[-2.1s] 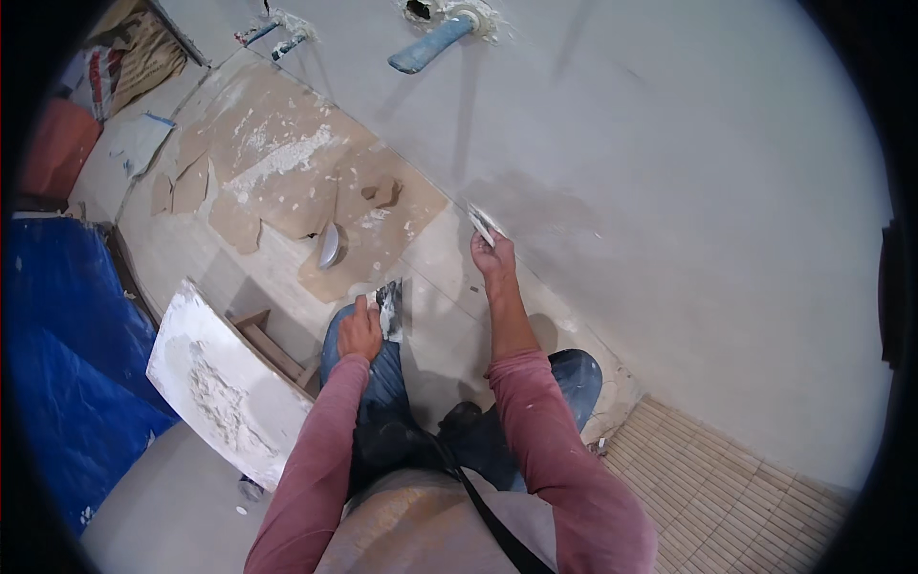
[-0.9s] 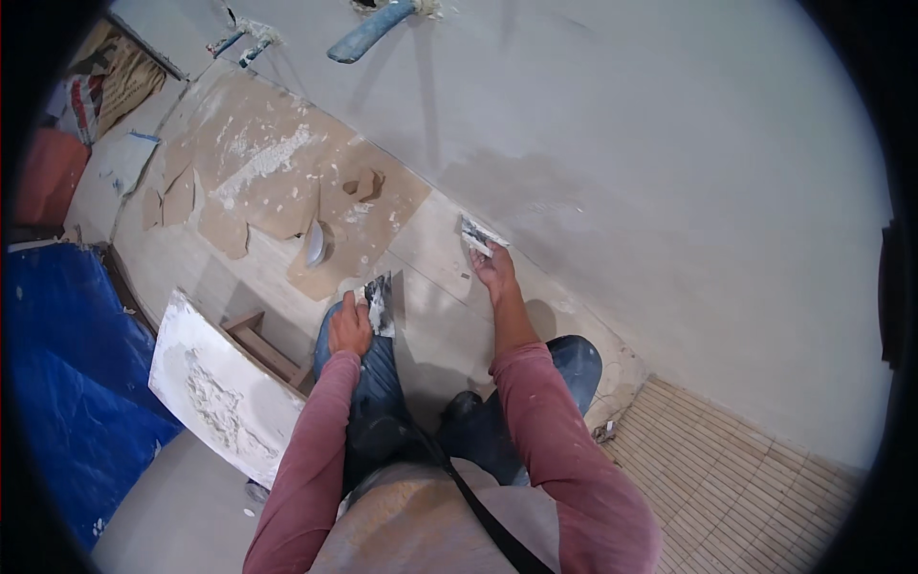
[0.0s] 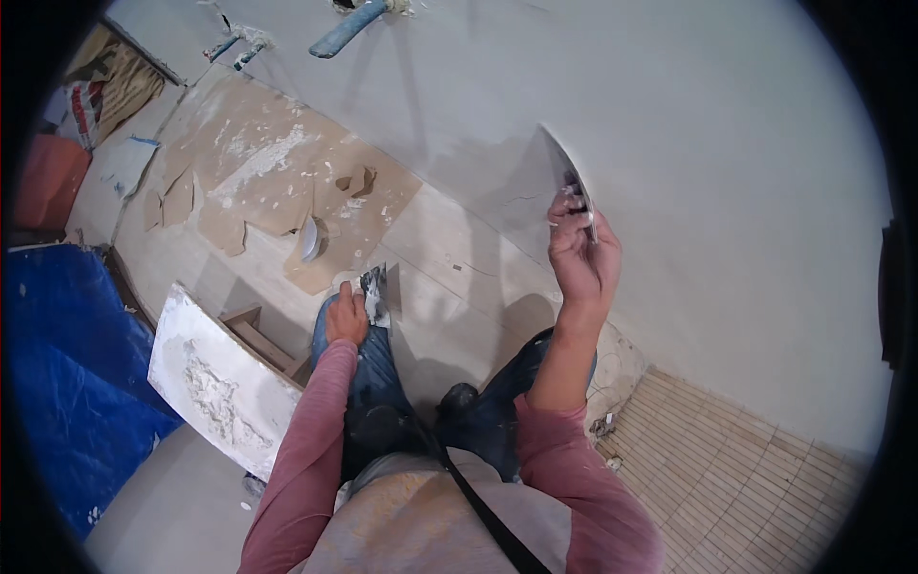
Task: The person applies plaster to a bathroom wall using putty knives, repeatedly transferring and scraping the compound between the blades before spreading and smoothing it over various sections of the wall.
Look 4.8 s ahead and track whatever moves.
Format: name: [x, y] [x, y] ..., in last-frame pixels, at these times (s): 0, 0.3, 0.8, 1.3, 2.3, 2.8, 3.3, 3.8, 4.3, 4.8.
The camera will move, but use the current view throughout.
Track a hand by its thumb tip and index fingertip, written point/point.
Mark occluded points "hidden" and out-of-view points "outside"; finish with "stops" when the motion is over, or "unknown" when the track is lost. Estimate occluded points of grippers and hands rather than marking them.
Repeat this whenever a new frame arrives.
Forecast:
wide steel putty knife: [575, 182] [490, 235] [483, 233] [493, 215] [496, 244] [508, 238] [619, 223] [474, 232] [476, 214] [618, 168]
right hand: [589, 202]/[572, 184] [502, 241]/[500, 234] [491, 235]/[491, 233] [505, 220]/[499, 215] [502, 245]/[502, 242] [518, 241]/[516, 239] [632, 245]/[617, 227] [482, 236]/[480, 231] [489, 218]/[487, 215] [636, 203]/[609, 178]

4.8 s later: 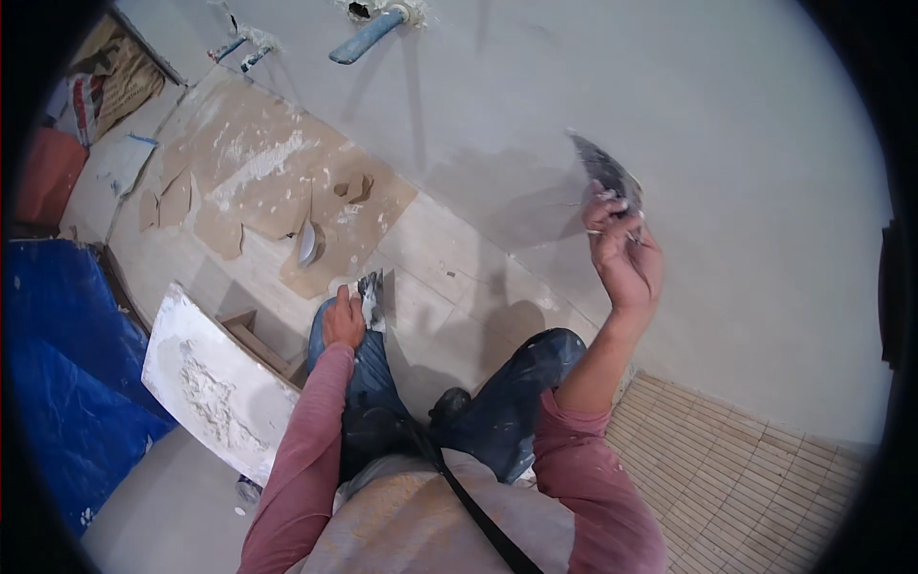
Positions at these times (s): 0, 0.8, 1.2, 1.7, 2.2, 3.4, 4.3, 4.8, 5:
wide steel putty knife: [608, 177] [483, 236] [575, 200] [490, 264] [497, 262] [612, 252] [527, 262] [645, 271] [560, 277]
right hand: [625, 209]/[601, 186] [493, 236]/[493, 235] [593, 225]/[576, 205] [502, 268]/[500, 264] [508, 265]/[506, 265] [619, 273]/[612, 260] [538, 267]/[536, 265] [651, 289]/[644, 279] [575, 290]/[570, 281]

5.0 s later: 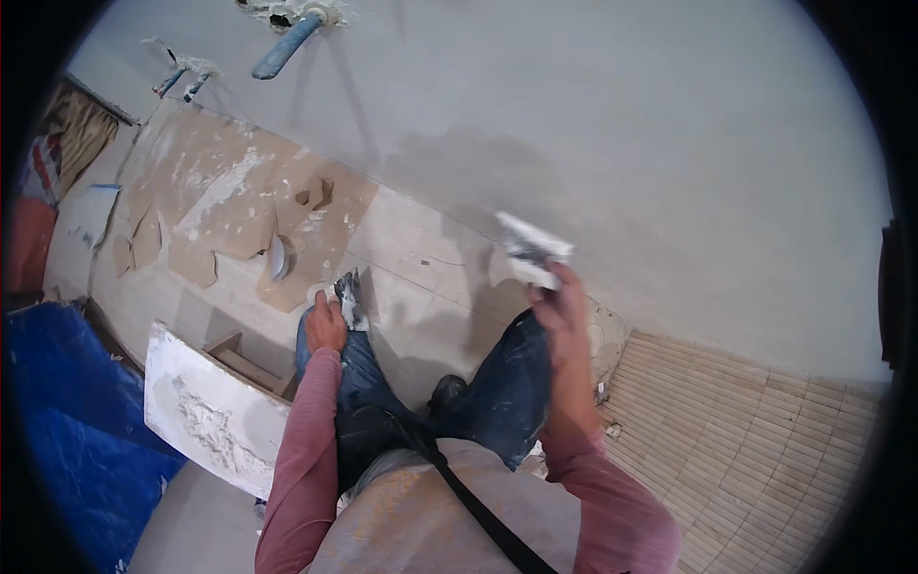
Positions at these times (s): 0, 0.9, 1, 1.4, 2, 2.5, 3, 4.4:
wide steel putty knife: [534, 250] [487, 184] [526, 173] [482, 236] [477, 242] [531, 200] [468, 244] [444, 219]
right hand: [551, 261]/[545, 252] [506, 199]/[499, 191] [544, 197]/[534, 183] [500, 243]/[500, 240] [489, 243]/[488, 241] [542, 214]/[529, 207] [482, 246]/[483, 246] [456, 220]/[456, 217]

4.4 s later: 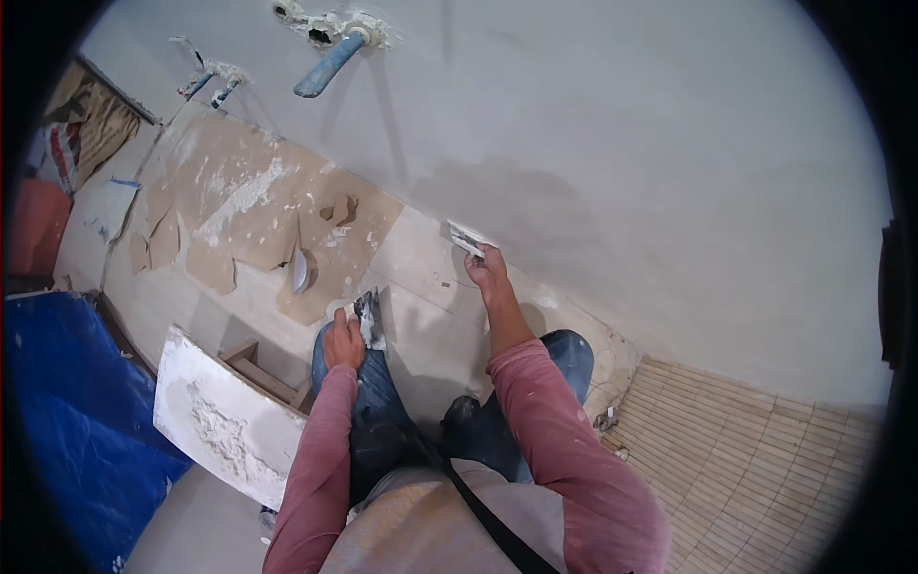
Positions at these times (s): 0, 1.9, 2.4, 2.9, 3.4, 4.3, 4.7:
wide steel putty knife: [466, 241] [611, 270] [489, 338] [478, 489] [418, 405] [277, 471] [268, 454]
plaster-smeared steel putty knife: [367, 317] [364, 314] [370, 379] [370, 462] [298, 509] [283, 554] [272, 552]
left hand: [352, 315]/[346, 314] [339, 307]/[339, 303] [330, 399]/[332, 367] [347, 486]/[332, 463] [280, 533]/[260, 511] [288, 570]/[279, 563] [279, 567]/[271, 560]
right hand: [477, 243]/[478, 240] [622, 281]/[617, 272] [504, 361]/[500, 319] [487, 479]/[481, 486] [451, 421]/[438, 390] [298, 478]/[287, 480] [282, 459]/[280, 459]

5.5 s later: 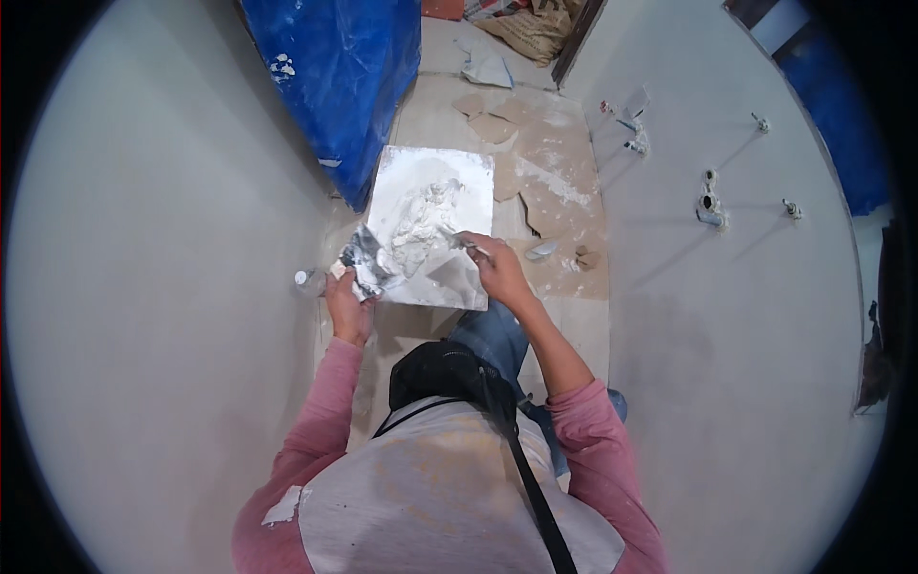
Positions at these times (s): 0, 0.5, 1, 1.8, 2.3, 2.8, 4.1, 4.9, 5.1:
wide steel putty knife: [462, 243] [516, 251] [540, 242] [612, 323] [677, 386] [671, 386] [823, 326] [845, 280] [845, 282]
plaster-smeared steel putty knife: [366, 264] [470, 224] [474, 222] [574, 257] [619, 315] [632, 341] [547, 287] stops
left hand: [352, 268]/[354, 261] [450, 227]/[452, 222] [453, 227]/[453, 216] [553, 245]/[558, 233] [619, 282]/[632, 286] [647, 311]/[657, 318] [545, 271]/[559, 275] [532, 263]/[551, 262] [540, 266]/[558, 264]
right hand: [473, 253]/[463, 238] [513, 261]/[518, 226] [555, 266]/[553, 236] [615, 339]/[627, 307] [671, 413]/[678, 388] [657, 415]/[654, 388] [811, 349]/[826, 332] [828, 274]/[844, 252] [829, 277]/[846, 254]

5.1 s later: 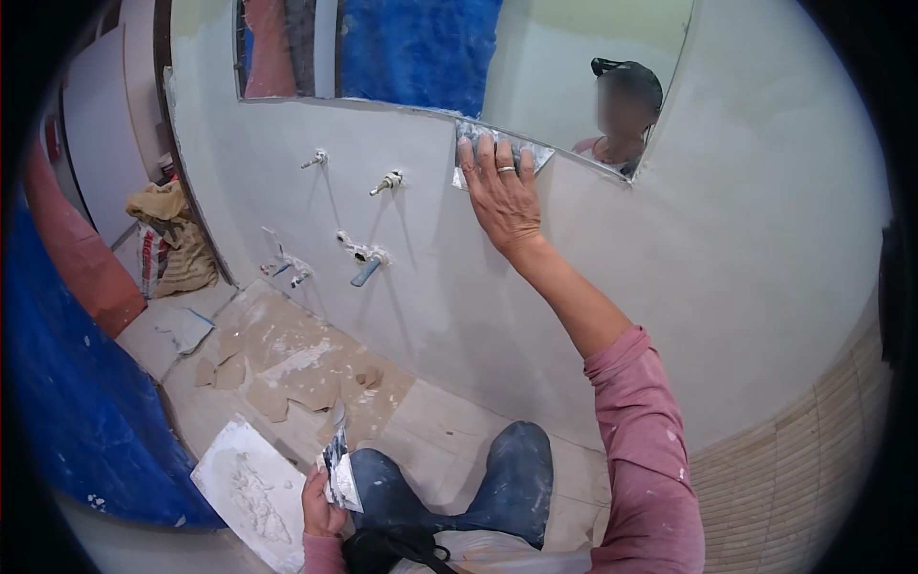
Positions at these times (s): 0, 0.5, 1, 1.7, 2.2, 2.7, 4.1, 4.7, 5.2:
wide steel putty knife: [498, 154] [494, 159] [481, 189] [489, 151] [467, 202] [497, 163] [527, 166] [471, 264] [557, 187]
plaster-smeared steel putty knife: [340, 471] [345, 470] [321, 485] [327, 484] [337, 479] [327, 489] stops
left hand: [323, 468]/[331, 451] [329, 464]/[336, 447] [306, 482]/[311, 466] [310, 481]/[316, 463] [318, 477]/[323, 457] [310, 487]/[315, 469] stops
right hand: [482, 175]/[470, 140] [474, 184]/[467, 150] [464, 215]/[457, 179] [474, 172]/[468, 138] [455, 225]/[454, 197] [479, 185]/[476, 149] [510, 185]/[506, 150] [463, 278]/[455, 251] [544, 206]/[537, 168]

